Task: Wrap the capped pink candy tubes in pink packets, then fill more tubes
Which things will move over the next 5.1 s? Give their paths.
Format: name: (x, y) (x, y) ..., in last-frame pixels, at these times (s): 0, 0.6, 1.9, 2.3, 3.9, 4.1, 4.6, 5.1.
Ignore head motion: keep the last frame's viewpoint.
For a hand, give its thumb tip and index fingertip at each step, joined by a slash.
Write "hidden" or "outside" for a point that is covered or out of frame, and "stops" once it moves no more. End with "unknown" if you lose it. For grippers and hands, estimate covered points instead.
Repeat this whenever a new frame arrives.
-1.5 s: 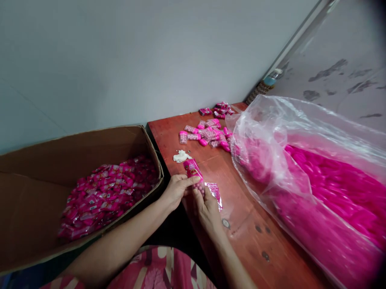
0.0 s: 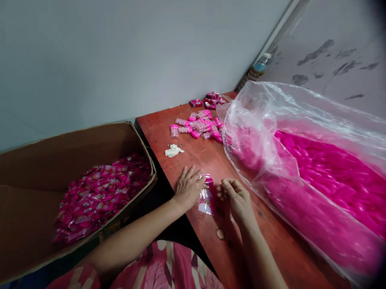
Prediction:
pink printed packet: (206, 189) (202, 178) (177, 172) (171, 166) (185, 159) (188, 160) (187, 164) (187, 168)
pink-capped candy tube: hidden hidden (194, 149) (193, 153) (191, 174) (191, 176) (190, 178) (189, 181)
left hand: (208, 186)/(209, 178) (204, 177)/(203, 180) (177, 169)/(177, 171) (170, 161)/(169, 162) (191, 168)/(190, 173) (192, 169)/(192, 177) (193, 174)/(193, 180) (190, 173)/(192, 181)
right hand: (223, 181)/(222, 184) (206, 170)/(208, 165) (202, 153)/(204, 147) (193, 156)/(196, 159) (190, 180)/(190, 183) (191, 179)/(188, 185) (189, 182)/(187, 188) (189, 184)/(187, 192)

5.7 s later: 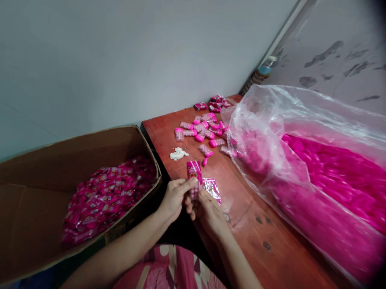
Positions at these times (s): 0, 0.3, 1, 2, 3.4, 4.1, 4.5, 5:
pink printed packet: (212, 189) (212, 189) (212, 191) (197, 177) (192, 176) (183, 172) (182, 169) (177, 167)
pink-capped candy tube: (227, 150) (227, 150) (227, 150) (227, 150) (227, 150) (225, 148) (217, 155) (222, 158)
left hand: (196, 178)/(195, 191) (199, 186)/(197, 195) (212, 189)/(213, 181) (196, 175)/(198, 180) (190, 173)/(191, 181) (186, 172)/(185, 176) (184, 169)/(184, 171) (178, 165)/(178, 165)
right hand: (200, 191)/(192, 195) (198, 189)/(198, 191) (228, 189)/(224, 192) (217, 183)/(221, 181) (201, 175)/(202, 168) (223, 151)/(219, 150) (227, 160)/(226, 157) (218, 162)/(220, 169)

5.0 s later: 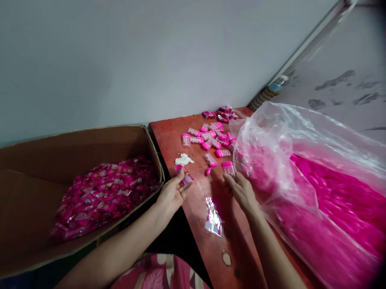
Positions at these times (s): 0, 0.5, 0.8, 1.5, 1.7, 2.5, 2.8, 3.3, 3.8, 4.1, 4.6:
pink printed packet: (184, 175) (189, 176) (193, 175) (198, 176) (200, 176) (198, 179) (201, 182) (198, 182) (190, 181) hidden hidden
pink-capped candy tube: (228, 170) (203, 191) (198, 192) (202, 192) (202, 193) (202, 197) (201, 197) (199, 197) (192, 189) hidden hidden
pink printed packet: (213, 215) (213, 215) (213, 215) (213, 215) (213, 215) (213, 215) (213, 215) (213, 215) (216, 214) (218, 213) (221, 209)
left hand: (184, 172)/(183, 173) (190, 173)/(189, 175) (193, 174)/(193, 183) (204, 184)/(201, 192) (206, 188)/(204, 195) (206, 190)/(203, 197) (207, 196)/(205, 203) (199, 186)/(200, 198) (185, 185)/(191, 189) (216, 212)/(214, 195) (216, 206)/(219, 197)
right hand: (224, 174)/(225, 182) (199, 197)/(197, 207) (197, 197)/(194, 206) (199, 198)/(197, 204) (202, 198)/(197, 204) (198, 202)/(196, 207) (198, 203)/(196, 214) (200, 205)/(195, 205) (208, 197)/(208, 198) (238, 202)/(236, 203) (227, 204)/(228, 198)

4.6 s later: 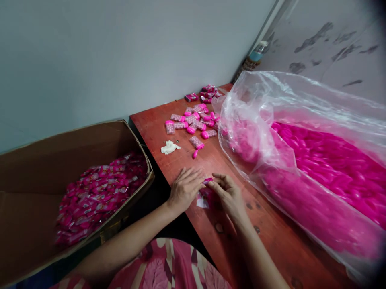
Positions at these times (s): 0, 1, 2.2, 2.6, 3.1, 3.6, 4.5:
pink printed packet: (206, 186) (179, 162) (192, 156) (182, 161) (184, 181) (170, 173) (174, 164)
pink-capped candy tube: (197, 143) (195, 146) (195, 153) (195, 157) (189, 158) (192, 162) (186, 177)
left hand: (203, 185)/(206, 176) (184, 163)/(184, 166) (193, 164)/(194, 165) (185, 161)/(188, 162) (185, 177)/(184, 183) (169, 172)/(170, 173) (173, 164)/(174, 163)
right hand: (212, 181)/(215, 176) (195, 152)/(197, 145) (201, 158)/(196, 152) (196, 163)/(191, 151) (192, 168)/(190, 166) (196, 159)/(186, 156) (185, 180)/(186, 183)

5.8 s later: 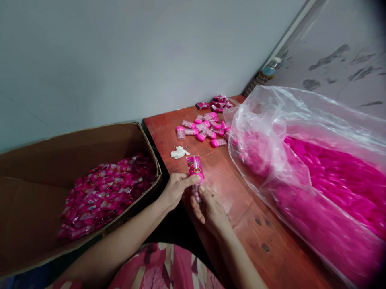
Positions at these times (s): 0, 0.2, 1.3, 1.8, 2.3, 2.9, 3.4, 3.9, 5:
pink printed packet: (195, 167) (195, 171) (192, 176) (188, 178) hidden hidden hidden hidden hidden
pink printed packet: (213, 205) (213, 205) (213, 205) (213, 205) (213, 205) (206, 186) (201, 184) (197, 177) (190, 165)
pink-capped candy tube: (218, 142) (218, 142) (218, 142) (218, 142) (218, 142) (218, 142) (218, 142) (218, 142) (200, 183)
left hand: (200, 178)/(198, 189) (199, 181)/(198, 193) (196, 186)/(196, 198) (197, 190)/(196, 198) (203, 204)/(203, 187) (202, 181)/(205, 182) (201, 179)/(204, 170) (199, 177)/(193, 185) (191, 163)/(191, 165)
right hand: (200, 186)/(195, 192) (198, 187)/(196, 193) (198, 189)/(191, 200) (197, 190)/(198, 190) (221, 221)/(222, 201) (218, 192)/(216, 180) (208, 179)/(206, 182) (212, 159)/(209, 160) (200, 182)/(198, 187)

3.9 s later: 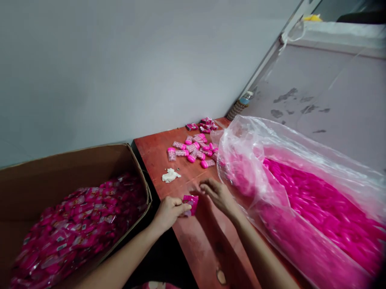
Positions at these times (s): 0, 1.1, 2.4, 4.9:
pink printed packet: (190, 205) (183, 193) (197, 199) hidden
pink-capped candy tube: (208, 163) (194, 211) (195, 215) hidden
left hand: (192, 204)/(186, 213) (184, 189)/(183, 191) (201, 206)/(198, 218) (194, 129)/(191, 129)
right hand: (204, 184)/(201, 184) (194, 212)/(191, 216) (197, 213)/(192, 218) unknown

